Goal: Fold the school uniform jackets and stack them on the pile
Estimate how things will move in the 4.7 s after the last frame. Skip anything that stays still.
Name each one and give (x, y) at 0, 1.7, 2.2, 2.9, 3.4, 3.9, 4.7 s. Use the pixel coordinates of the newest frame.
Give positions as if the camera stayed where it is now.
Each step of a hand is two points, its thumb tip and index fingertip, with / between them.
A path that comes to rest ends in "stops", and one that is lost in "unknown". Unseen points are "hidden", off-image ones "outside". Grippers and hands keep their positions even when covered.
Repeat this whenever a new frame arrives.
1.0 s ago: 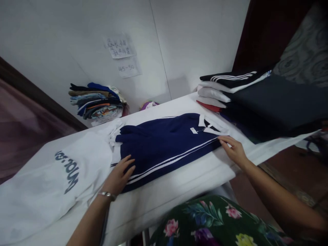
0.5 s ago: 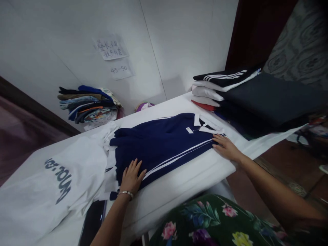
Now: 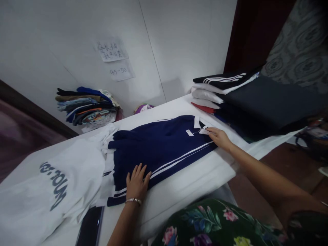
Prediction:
navy school jacket with white stripes: (156, 152) (183, 147) (186, 149) (183, 149) (182, 150) (184, 149) (181, 147)
left hand: (148, 174)/(146, 166) (144, 193)/(153, 176) (145, 195)/(154, 181) (127, 179)/(120, 174) (123, 168)/(124, 163) (151, 141)/(155, 133) (158, 112)/(160, 111)

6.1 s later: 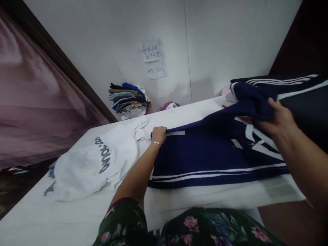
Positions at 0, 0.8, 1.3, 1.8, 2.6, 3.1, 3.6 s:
navy school jacket with white stripes: (213, 150) (213, 155) (211, 157) (211, 158) (201, 153) (210, 154) (211, 155)
left hand: (164, 134)/(167, 132) (158, 154)/(164, 149) (170, 145)/(166, 139) (177, 146)/(174, 139) (222, 168)/(219, 157) (199, 152)/(197, 152) (199, 154)/(201, 157)

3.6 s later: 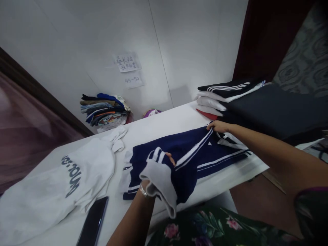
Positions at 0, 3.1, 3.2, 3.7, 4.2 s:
navy school jacket with white stripes: (183, 156) (187, 156) (187, 156) (189, 156) (191, 155)
left hand: (166, 156)/(170, 158) (151, 156)/(152, 152) (150, 157)/(153, 153) (165, 153)/(154, 145) (146, 166)/(141, 158)
right hand: (213, 131)/(207, 132) (222, 132)/(216, 131) (221, 132)/(215, 131) (213, 138)/(209, 135) (217, 137)/(214, 135)

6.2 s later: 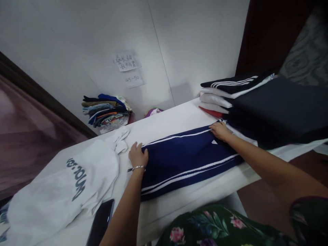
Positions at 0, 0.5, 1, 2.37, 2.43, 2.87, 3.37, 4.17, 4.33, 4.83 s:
navy school jacket with white stripes: (187, 157) (185, 158) (188, 157) (192, 157) (191, 155) (184, 156) (172, 164) (174, 163) (173, 163) (171, 160)
left hand: (145, 149)/(141, 144) (158, 152)/(153, 147) (159, 152)/(154, 148) (137, 161)/(130, 163) (138, 159)/(131, 161) (136, 156)/(131, 157) unknown
right hand: (211, 130)/(209, 129) (211, 125)/(210, 127) (190, 141)/(188, 136) (182, 170)/(176, 166) (182, 171)/(175, 166) (178, 174)/(174, 164) (200, 144)/(196, 140) (210, 135)/(208, 133) (210, 134)/(209, 130) (212, 134)/(212, 135)

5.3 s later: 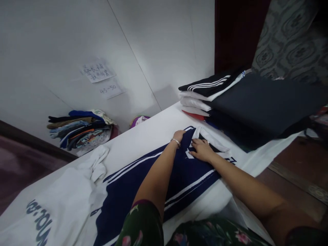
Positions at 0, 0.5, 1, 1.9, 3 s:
left hand: (185, 132)/(187, 134) (193, 139)/(191, 134) (192, 146)/(192, 143) (185, 142)/(185, 140) (182, 160)/(176, 151)
right hand: (189, 152)/(190, 147) (199, 139)/(194, 137) (196, 144)/(190, 137) (196, 130)/(197, 132) (187, 142)/(186, 136)

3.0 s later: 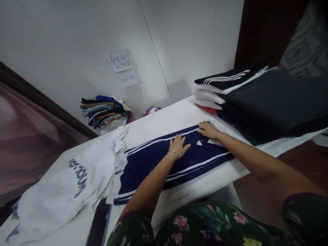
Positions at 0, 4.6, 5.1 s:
right hand: (197, 131)/(196, 126) (182, 140)/(181, 132) (166, 162)/(164, 153)

